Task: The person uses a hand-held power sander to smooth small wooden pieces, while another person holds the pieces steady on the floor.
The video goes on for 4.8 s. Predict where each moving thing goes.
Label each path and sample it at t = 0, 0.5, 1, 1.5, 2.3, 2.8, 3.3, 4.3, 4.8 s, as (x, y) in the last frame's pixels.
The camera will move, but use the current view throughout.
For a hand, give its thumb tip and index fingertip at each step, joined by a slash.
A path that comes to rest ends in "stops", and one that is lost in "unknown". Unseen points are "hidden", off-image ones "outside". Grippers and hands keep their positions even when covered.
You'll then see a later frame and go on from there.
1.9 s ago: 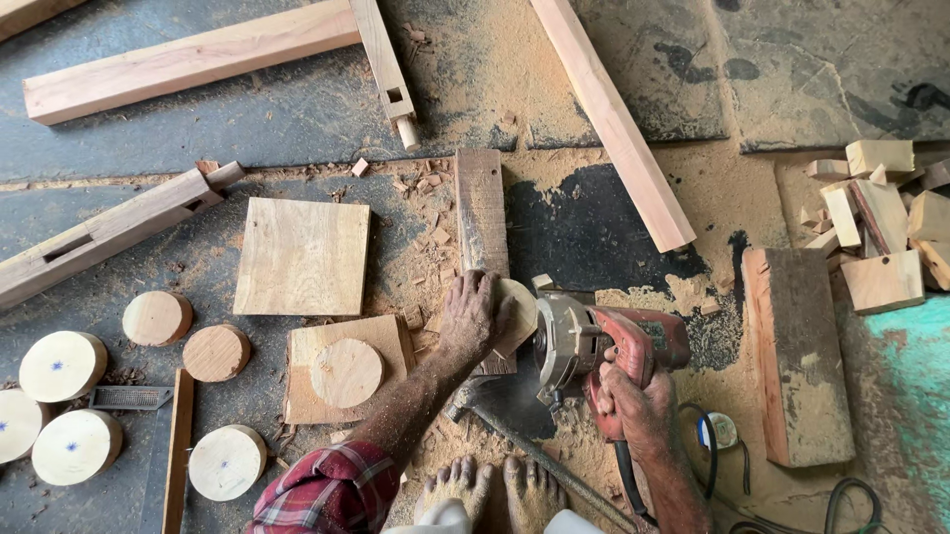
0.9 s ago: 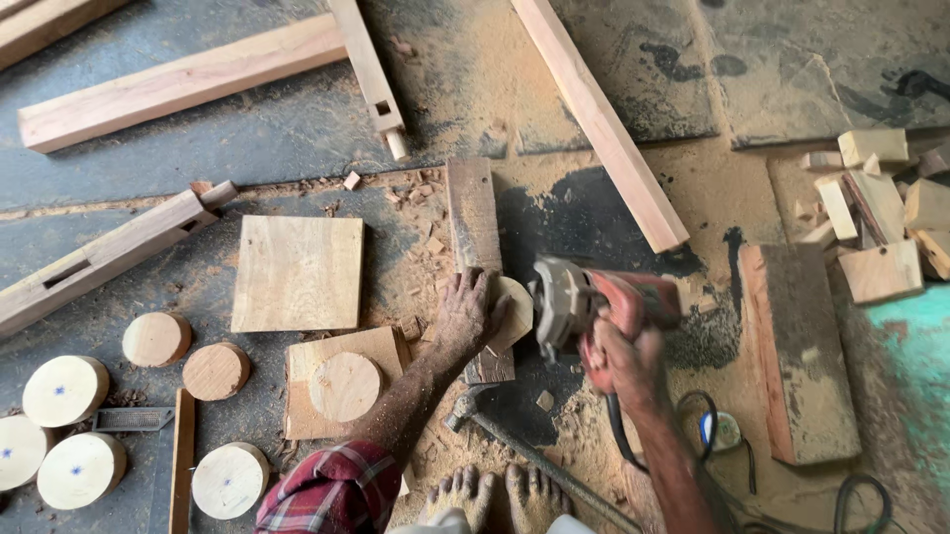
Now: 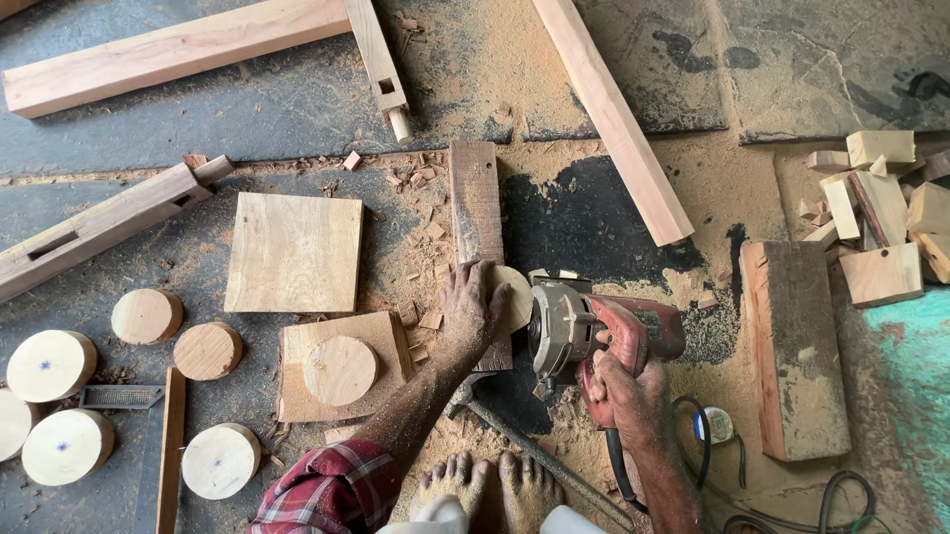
red hand-held power saw: (600, 332) (600, 332) (601, 332) (599, 327) (600, 314) (779, 350) (833, 322) (834, 347) (849, 322)
roughly rounded wooden piece: (508, 298) (509, 301) (511, 299) (512, 298) (514, 298) (507, 302) (493, 303) (479, 325) (477, 321)
left hand: (507, 285)/(489, 260) (508, 286)/(493, 259) (509, 286)/(499, 257) (511, 286)/(500, 258) (513, 286)/(502, 259) (506, 292)/(493, 259) (484, 293)/(465, 265) (465, 337)/(443, 325) (455, 339)/(448, 341)
right hand: (600, 358)/(599, 340) (601, 357)/(599, 342) (603, 354)/(601, 339) (601, 350)/(598, 331) (596, 330)/(594, 331) (779, 347)/(786, 313) (837, 343)/(837, 333) (845, 358)/(877, 343) (540, 300)/(561, 259)

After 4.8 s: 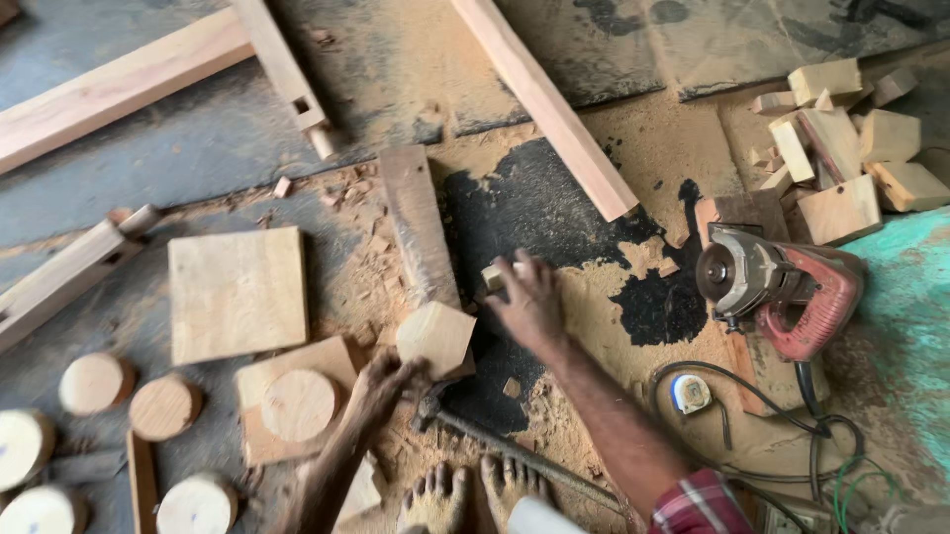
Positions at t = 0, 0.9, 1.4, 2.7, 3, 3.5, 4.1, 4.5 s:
red hand-held power saw: (779, 288) (779, 288) (779, 288) (776, 280) (736, 290) (584, 329) (544, 340) (540, 340)
roughly rounded wooden piece: (435, 338) (440, 345) (446, 341) (455, 307) (446, 315) (454, 299) stops
left hand: (414, 363)/(410, 364) (414, 349)/(403, 334) (430, 338)/(411, 316) (443, 294)/(429, 268) (438, 296)/(425, 272) (444, 284)/(425, 266) stops
right hand: (491, 306)/(504, 261) (658, 239)/(652, 223) (537, 333)/(541, 295) (798, 279)/(802, 294) (756, 285)/(760, 271) (592, 347)/(598, 322) (554, 351)/(550, 330) (550, 350)/(548, 331)

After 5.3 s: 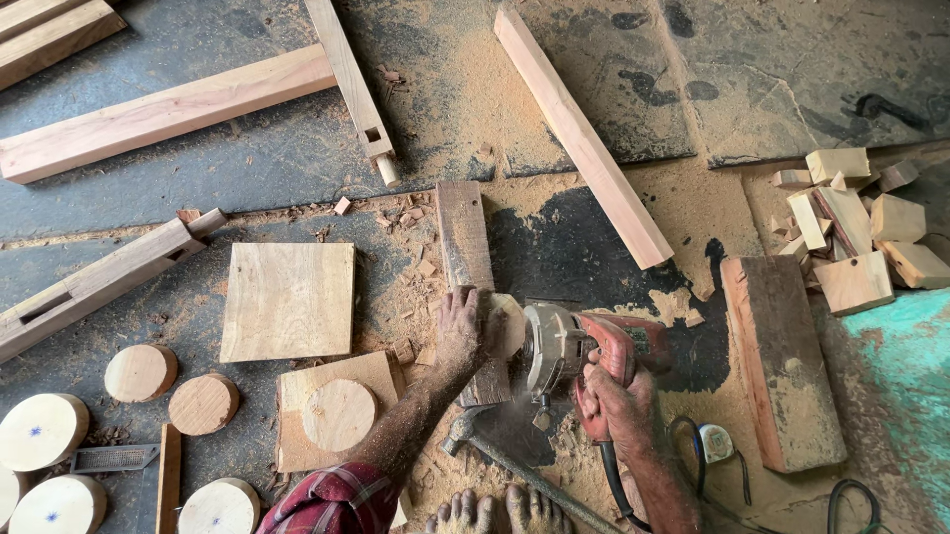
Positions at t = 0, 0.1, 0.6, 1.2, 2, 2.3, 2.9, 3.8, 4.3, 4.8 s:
red hand-held power saw: (591, 353) (592, 350) (593, 328) (592, 356) (593, 345) (593, 345) (594, 348) (593, 343) (603, 325) (595, 346)
right hand: (590, 372)/(587, 358) (592, 367)/(591, 355) (590, 348)/(588, 333) (596, 375)/(590, 358) (591, 367)/(588, 356) (590, 364)/(588, 352) (598, 373)/(594, 354) (596, 366)/(593, 354) (608, 346)/(606, 327) (600, 372)/(595, 353)

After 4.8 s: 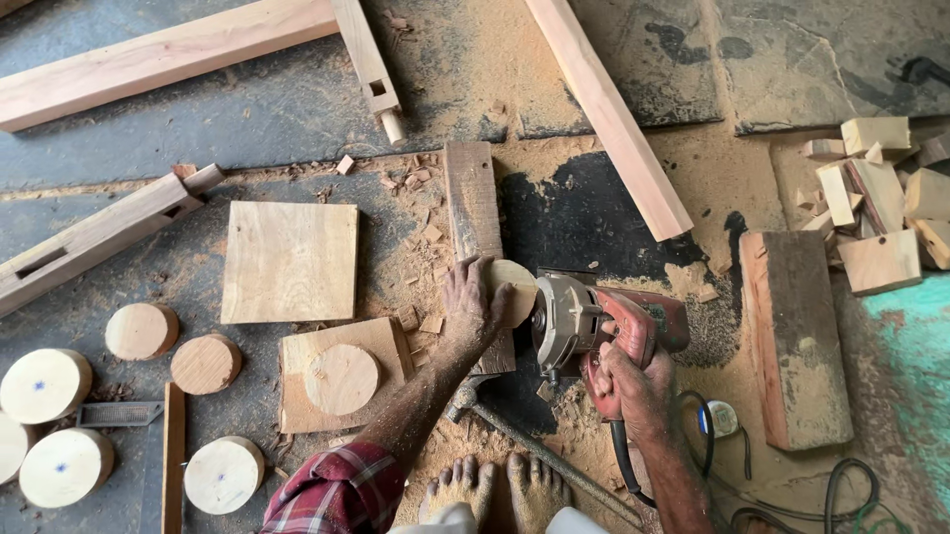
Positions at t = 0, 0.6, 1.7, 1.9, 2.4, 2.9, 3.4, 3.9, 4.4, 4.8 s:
left hand: (509, 282)/(486, 256) (508, 285)/(493, 257) (506, 286)/(494, 254) (507, 286)/(494, 255) (508, 289)/(503, 257) (507, 284)/(490, 253) (508, 285)/(494, 257) (509, 286)/(504, 256) stops

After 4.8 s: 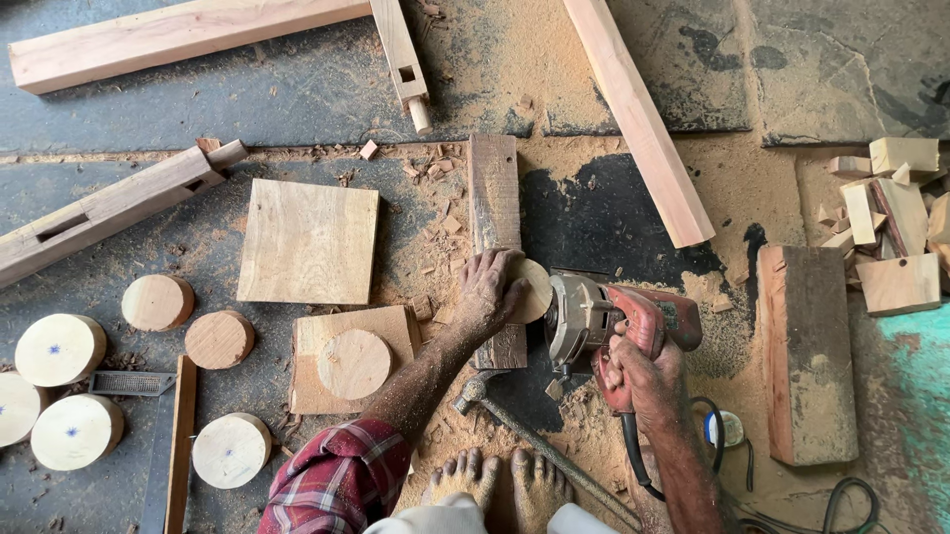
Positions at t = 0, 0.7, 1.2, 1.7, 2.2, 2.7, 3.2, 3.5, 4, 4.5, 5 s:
red hand-held power saw: (619, 323) (619, 324) (625, 321) (620, 332) (620, 329) (620, 325) (623, 325) (623, 321) (637, 327) (632, 347) (624, 348)
left hand: (521, 281)/(518, 252) (521, 279)/(521, 251) (520, 277)/(505, 251) (514, 277)/(498, 248) (519, 279)/(506, 252) (522, 280)/(509, 252) (522, 279)/(510, 251) (520, 281)/(511, 253) (511, 281)/(491, 255) (507, 287)/(493, 259) (513, 287)/(508, 254)
right hand: (618, 344)/(615, 331) (621, 348)/(616, 327) (629, 345)/(625, 320) (622, 353)/(618, 332) (622, 348)/(620, 328) (623, 344)/(621, 328) (623, 345)/(622, 331) (622, 339)/(621, 327) (640, 345)/(634, 337) (637, 366)/(631, 349) (627, 362)/(619, 359)

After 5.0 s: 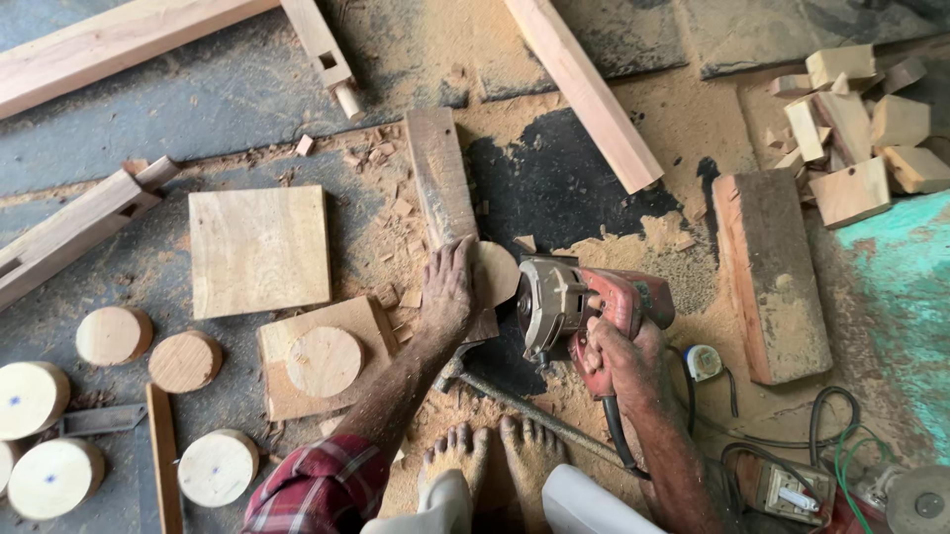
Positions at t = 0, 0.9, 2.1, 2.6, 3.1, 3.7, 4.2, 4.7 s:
red hand-held power saw: (591, 309) (589, 303) (590, 300) (589, 300) (590, 299) (589, 299) (587, 286) (597, 321)
right hand: (595, 322)/(589, 320) (592, 319)/(588, 306) (594, 321)/(591, 303) (594, 320)/(588, 299) (593, 319)/(590, 300) (596, 322)/(593, 305) (593, 304)/(588, 287) (604, 342)/(598, 324)

